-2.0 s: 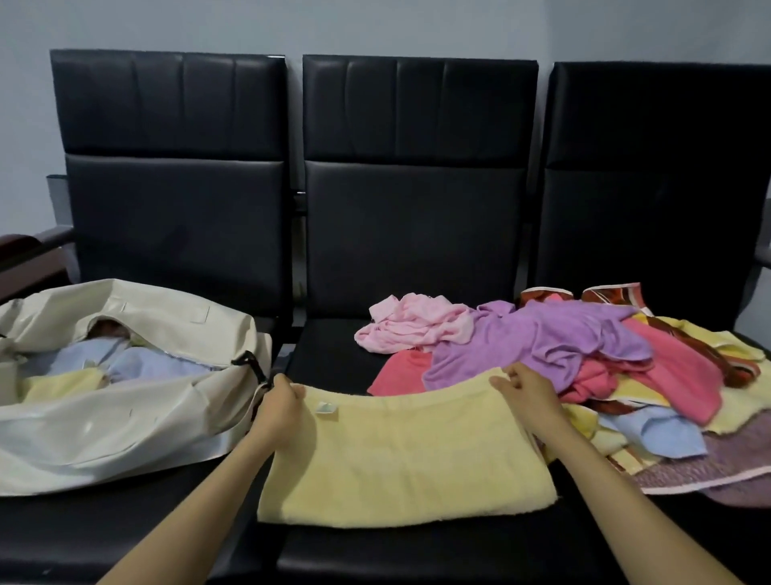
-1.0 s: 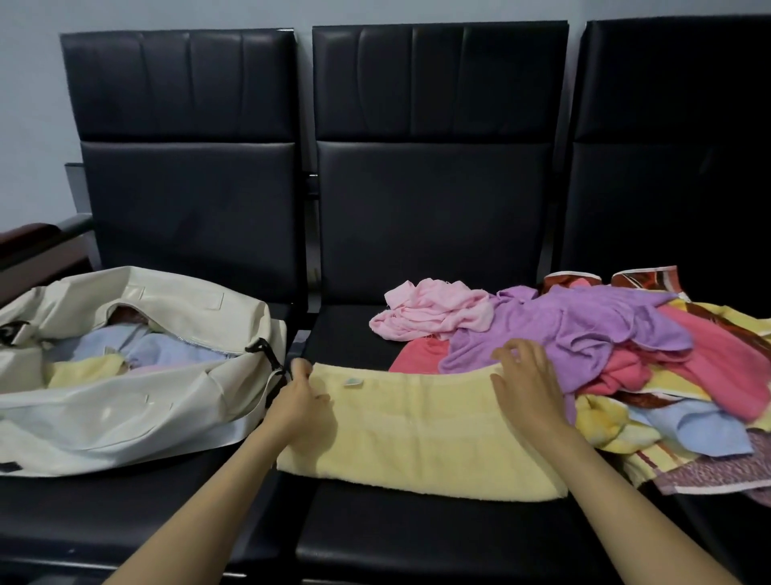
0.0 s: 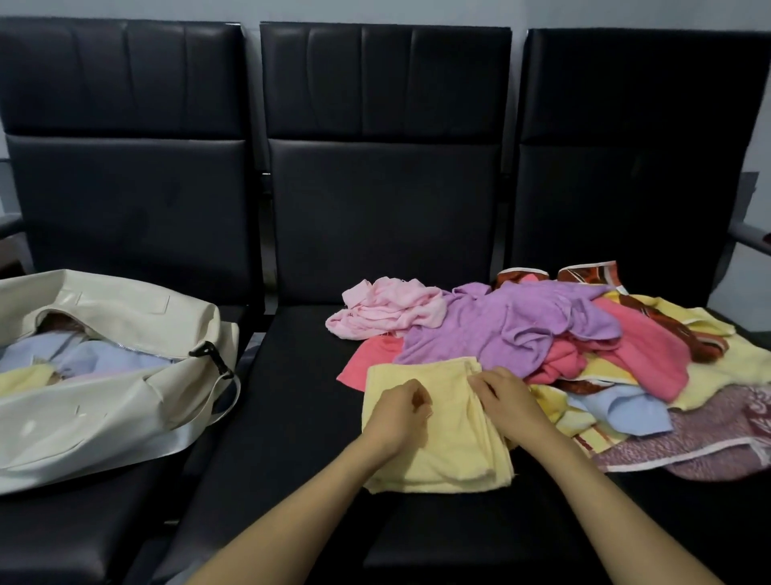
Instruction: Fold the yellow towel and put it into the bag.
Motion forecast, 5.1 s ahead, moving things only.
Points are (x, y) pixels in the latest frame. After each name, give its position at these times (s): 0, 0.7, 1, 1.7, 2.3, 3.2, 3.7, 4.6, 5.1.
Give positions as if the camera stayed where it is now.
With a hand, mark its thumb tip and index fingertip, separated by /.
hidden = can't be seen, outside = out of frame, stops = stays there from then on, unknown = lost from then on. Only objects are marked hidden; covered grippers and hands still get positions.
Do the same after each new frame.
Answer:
yellow towel: (438, 428) (442, 424) (442, 423) (411, 379) (355, 389) (355, 359) (322, 362) (29, 345) (9, 353)
left hand: (423, 404)/(426, 402) (387, 394)/(379, 410) (419, 401)/(415, 399) (403, 365)/(415, 350) (335, 351)/(338, 331) (325, 373)/(319, 350) (289, 354)/(288, 337) unknown
right hand: (468, 382)/(468, 391) (473, 389)/(482, 370) (473, 383)/(485, 363) (496, 341)/(489, 351) (388, 363)/(392, 342) (405, 371)/(402, 352) (371, 357)/(370, 337) (81, 330)/(99, 324) (63, 337)/(60, 338)

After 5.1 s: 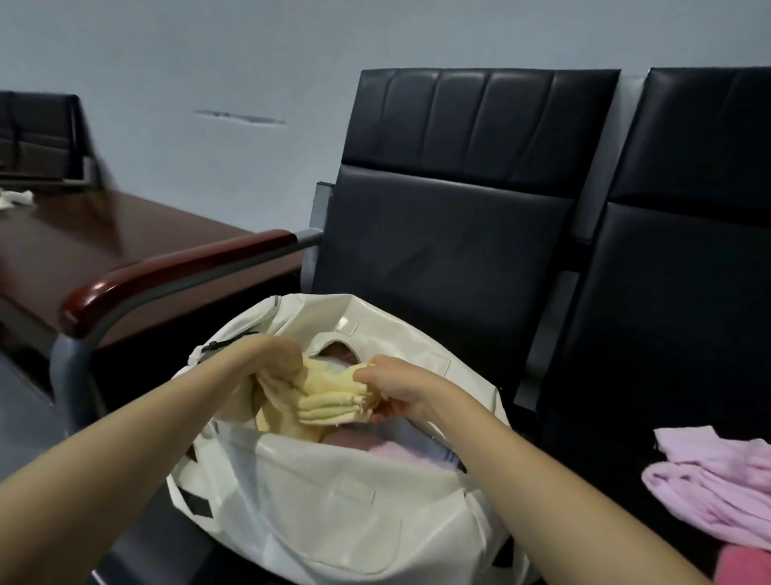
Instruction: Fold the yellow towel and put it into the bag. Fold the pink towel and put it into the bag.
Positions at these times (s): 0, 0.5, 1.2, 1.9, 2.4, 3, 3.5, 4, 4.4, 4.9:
yellow towel: (325, 391) (328, 351) (335, 344) (338, 344) (336, 349) (348, 348) (329, 342) stops
light pink towel: (717, 482) (717, 482) (717, 482) (717, 482) (717, 482) (717, 482) (717, 482) (717, 482) (695, 474) outside
right hand: (356, 380)/(354, 380) (363, 349)/(361, 326) (339, 395)/(335, 365) (353, 398)/(334, 344) (352, 380)/(346, 352) (383, 381)/(373, 364) outside outside outside outside

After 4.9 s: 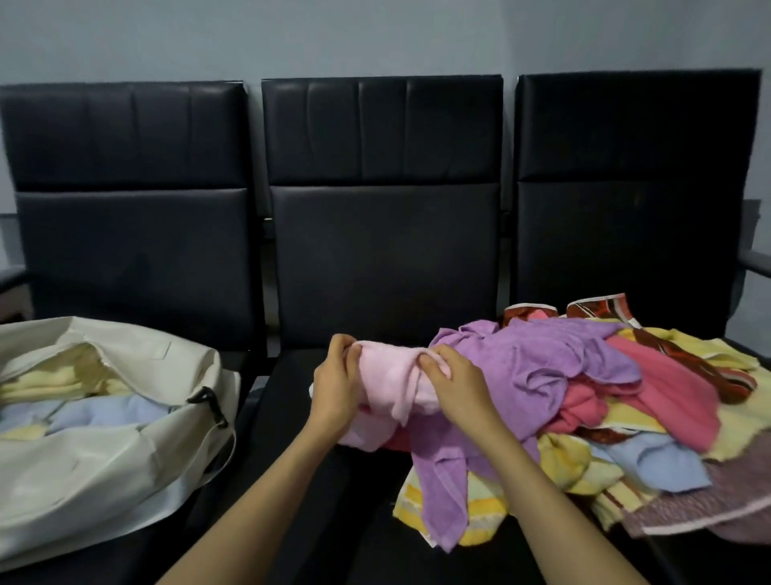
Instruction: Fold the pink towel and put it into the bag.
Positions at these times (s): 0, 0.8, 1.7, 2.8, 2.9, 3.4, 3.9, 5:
light pink towel: (388, 386) (383, 427) (379, 467) (374, 460) (374, 461) (382, 467) (386, 471) (368, 474)
left hand: (355, 344)/(359, 351) (358, 459)/(334, 446) (380, 510)/(339, 527) (319, 497)/(304, 504) (305, 467)/(299, 472) (345, 577)/(314, 540) outside/(337, 541) (335, 562)/(301, 505)
right hand: (422, 354)/(420, 368) (411, 421)/(412, 429) (382, 553)/(386, 535) (384, 502)/(388, 492) (389, 485)/(392, 489) (413, 528)/(423, 521) (424, 558)/(420, 522) (386, 560)/(391, 504)

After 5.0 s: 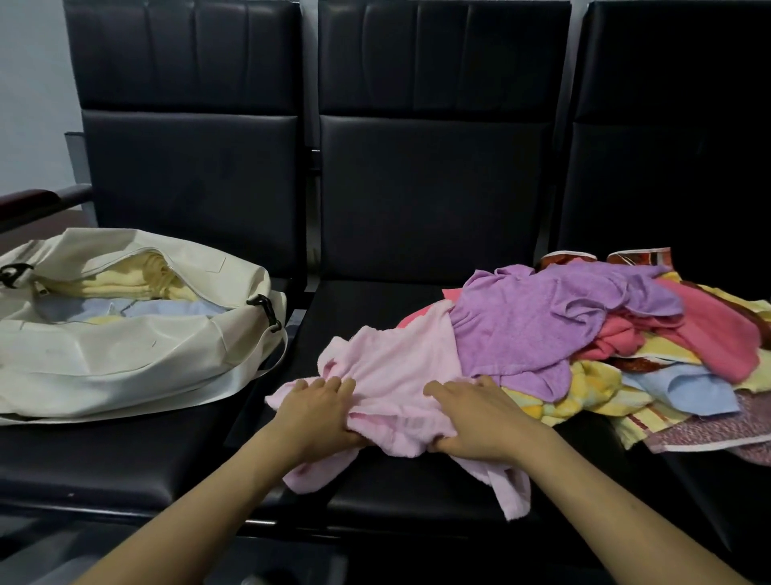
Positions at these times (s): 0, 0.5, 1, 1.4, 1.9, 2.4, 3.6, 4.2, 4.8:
light pink towel: (400, 392) (390, 390) (391, 394) (404, 377) (416, 288) (419, 413) (419, 406) (416, 410) (414, 410)
left hand: (379, 438)/(347, 396) (367, 441)/(361, 400) (350, 428)/(334, 403) (336, 333)/(324, 326) (348, 303)/(341, 281) (372, 403)/(359, 390) (325, 341)/(318, 351) (326, 357)/(319, 360) (321, 363)/(320, 357)
right hand: (425, 440)/(429, 400) (420, 439)/(433, 408) (433, 407)/(441, 392) (471, 335)/(478, 324) (482, 296)/(492, 265) (476, 399)/(467, 389) (482, 353)/(488, 353) (470, 343)/(471, 342) (477, 349)/(473, 345)

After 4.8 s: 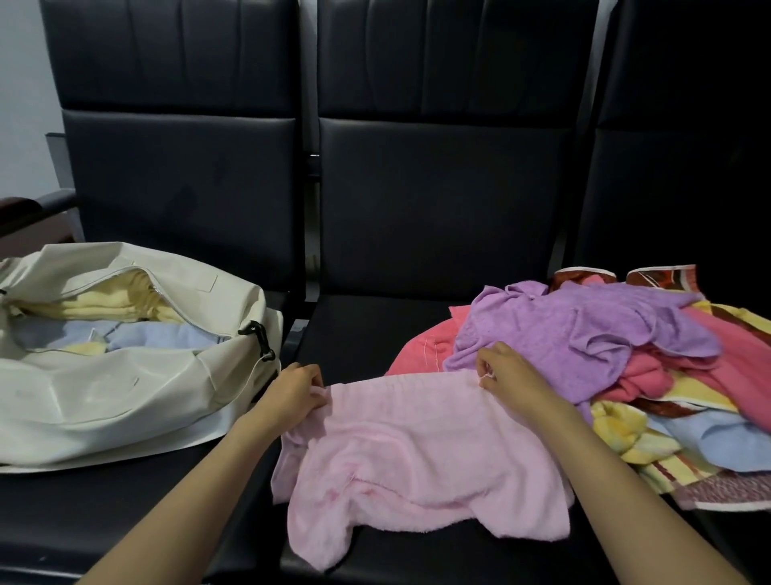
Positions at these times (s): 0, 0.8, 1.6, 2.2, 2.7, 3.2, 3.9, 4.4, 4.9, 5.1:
light pink towel: (419, 452) (431, 455) (489, 484) (464, 358) (430, 505) (428, 461) (421, 464) (410, 462) (463, 470) (475, 471)
left hand: (319, 396)/(317, 393) (292, 362)/(270, 362) (257, 216)/(208, 173) (273, 302)/(277, 309) (306, 434)/(307, 448) (318, 380)/(317, 397) (322, 425)/(292, 423) (311, 371)/(314, 380) (435, 392)/(432, 405) (476, 414)/(486, 424)
right hand: (488, 382)/(484, 380) (610, 329)/(606, 322) outside (661, 310)/(688, 308) (567, 470)/(565, 457) (548, 389)/(542, 386) (474, 466)/(456, 425) (418, 477)/(404, 413) (491, 429)/(478, 422) (500, 431)/(491, 428)

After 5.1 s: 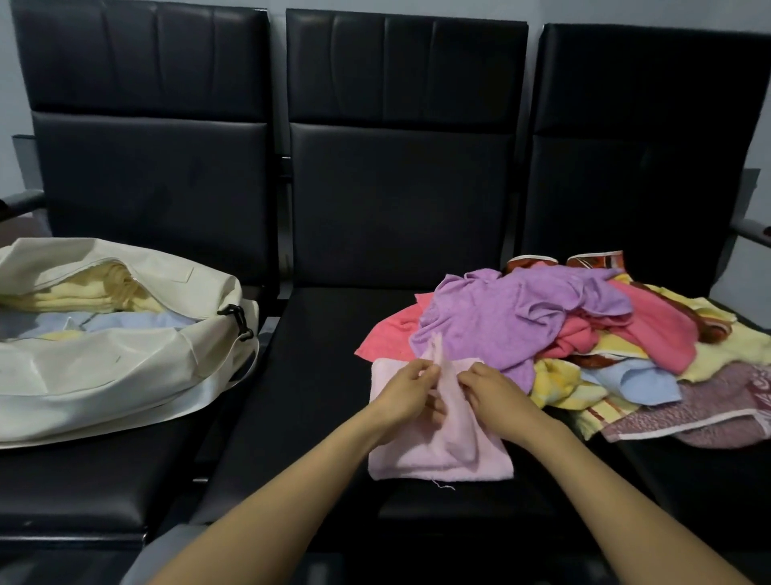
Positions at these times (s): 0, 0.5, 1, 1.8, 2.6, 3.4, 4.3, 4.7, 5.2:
light pink towel: (438, 422) (439, 417) (441, 419) (407, 352) (370, 346) (372, 339) (362, 345) (311, 331) (79, 273)
left hand: (437, 368)/(445, 378) (392, 390)/(365, 385) (410, 402)/(396, 403) (395, 324)/(398, 311) (338, 356)/(344, 298) (319, 356)/(315, 329) (316, 338)/(330, 342) (269, 350)/(288, 340) (36, 286)/(46, 287)
right hand: (459, 388)/(452, 388) (469, 372)/(484, 367) (480, 401)/(490, 377) (448, 324)/(416, 346) (399, 351)/(403, 293) (414, 343)/(411, 318) (407, 331)/(393, 340) (345, 338)/(335, 324) (132, 280)/(105, 265)

